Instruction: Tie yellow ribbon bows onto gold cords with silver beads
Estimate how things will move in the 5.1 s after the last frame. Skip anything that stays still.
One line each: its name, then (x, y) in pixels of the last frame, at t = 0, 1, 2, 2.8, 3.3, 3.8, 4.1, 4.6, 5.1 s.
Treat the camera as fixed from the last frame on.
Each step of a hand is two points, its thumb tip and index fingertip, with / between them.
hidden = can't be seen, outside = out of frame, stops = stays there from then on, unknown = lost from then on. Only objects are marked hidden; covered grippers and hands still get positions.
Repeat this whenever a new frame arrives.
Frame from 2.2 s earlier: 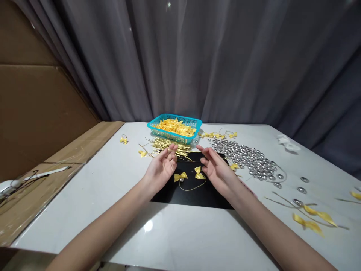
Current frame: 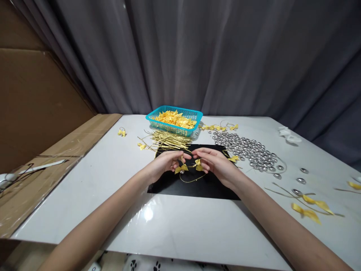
gold twist tie: (188, 152) (187, 151) (190, 156) (185, 162) (184, 154) (193, 153) (194, 152) (192, 154) (186, 152)
left hand: (184, 152)/(190, 157) (168, 140)/(170, 140) (175, 145)/(181, 147) (187, 153)/(187, 162) (172, 143)/(178, 139) (180, 147)/(183, 144) (176, 151)/(182, 141) (184, 150)/(187, 147) (172, 140)/(180, 137)
right hand: (195, 152)/(193, 152) (206, 153)/(202, 152) (207, 148)/(206, 150) (190, 163)/(188, 169) (197, 154)/(196, 160) (203, 148)/(202, 148) (204, 148)/(202, 148) (202, 152)/(201, 149) (199, 153)/(198, 152)

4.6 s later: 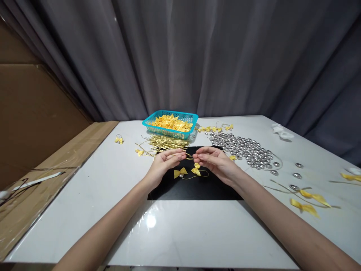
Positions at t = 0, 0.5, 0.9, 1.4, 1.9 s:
left hand: (182, 154)/(184, 150) (169, 145)/(177, 142) (173, 160)/(182, 148) (175, 148)/(182, 144) (181, 154)/(182, 154)
right hand: (198, 155)/(198, 152) (196, 156)/(195, 155) (197, 156)/(196, 153) (198, 155)/(196, 153) (193, 158)/(192, 160)

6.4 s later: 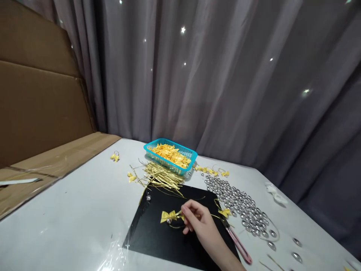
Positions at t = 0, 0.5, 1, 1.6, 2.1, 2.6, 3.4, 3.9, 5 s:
gold twist tie: (195, 212) (195, 212) (171, 205) (169, 204) (169, 208) (173, 213) (168, 219) hidden (173, 227)
right hand: (180, 204)/(182, 215) (181, 204)/(181, 214) (190, 210)/(182, 196) (186, 207)/(178, 195) (183, 200)/(175, 197) (179, 205)/(176, 202) (179, 222)/(171, 212) (177, 226)/(169, 216) (175, 217)/(169, 218)

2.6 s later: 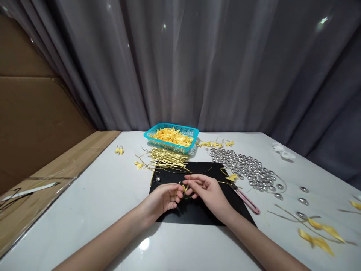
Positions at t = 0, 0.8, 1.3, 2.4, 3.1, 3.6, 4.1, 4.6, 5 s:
gold twist tie: (182, 188) (178, 193) hidden (183, 199) (185, 196) (188, 186) (184, 202) (181, 210) (190, 209)
left hand: (182, 186)/(182, 191) (182, 193)/(185, 200) (181, 191)/(184, 201) (179, 190)/(180, 198) (177, 185)/(177, 191) (180, 187)/(183, 193) (178, 181)/(179, 185) (169, 176)/(173, 176) (171, 179)/(175, 178)
right hand: (186, 180)/(183, 178) (188, 194)/(180, 188) (187, 198)/(178, 192) (183, 191)/(178, 193) (184, 186)/(188, 189) (188, 181)/(190, 184) (183, 186)/(181, 187) (185, 194)/(184, 196) (182, 196)/(175, 184)

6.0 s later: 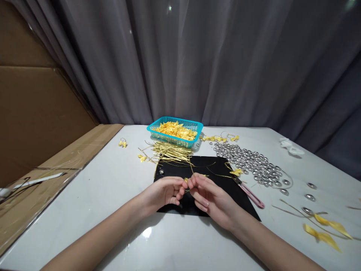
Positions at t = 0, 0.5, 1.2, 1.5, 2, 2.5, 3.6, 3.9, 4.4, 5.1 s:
gold twist tie: (191, 173) (191, 186) (185, 188) (186, 189) (188, 192) (186, 190) (184, 188) (186, 189) (188, 191) (187, 192)
left hand: (186, 183)/(187, 188) (182, 182)/(178, 192) (183, 189)/(184, 200) (183, 190)/(185, 200) (184, 190)/(186, 200) (182, 190)/(186, 199) (182, 191)/(184, 200) (184, 189)/(185, 198) (184, 179)/(187, 184) (188, 185)/(184, 195)
right hand: (195, 178)/(193, 186) (194, 175)/(194, 182) (184, 187)/(187, 193) (183, 187)/(188, 193) (185, 186)/(189, 193) (184, 186)/(188, 191) (182, 190)/(183, 192) (185, 186)/(187, 190) (190, 183)/(192, 185) (186, 188)/(191, 190)

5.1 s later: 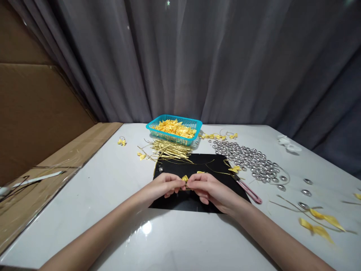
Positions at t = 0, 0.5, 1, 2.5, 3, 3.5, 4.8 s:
gold twist tie: (186, 188) (187, 188) (185, 187) (187, 181) (189, 175) (191, 170) (186, 181)
yellow bow with silver bead and cord: (184, 179) (185, 179) (184, 179) (183, 171) (184, 173) (182, 169) (186, 179)
left hand: (187, 181)/(183, 192) (186, 181)/(181, 189) (187, 182)/(182, 190) (183, 174)/(177, 172) (181, 172)/(183, 171) (179, 167)/(179, 168) (185, 178)/(186, 180)
right hand: (186, 185)/(190, 186) (185, 181)/(188, 184) (183, 185)/(185, 187) (187, 179)/(188, 182) (193, 171)/(195, 175) (198, 167)/(200, 172) (186, 179)/(188, 184)

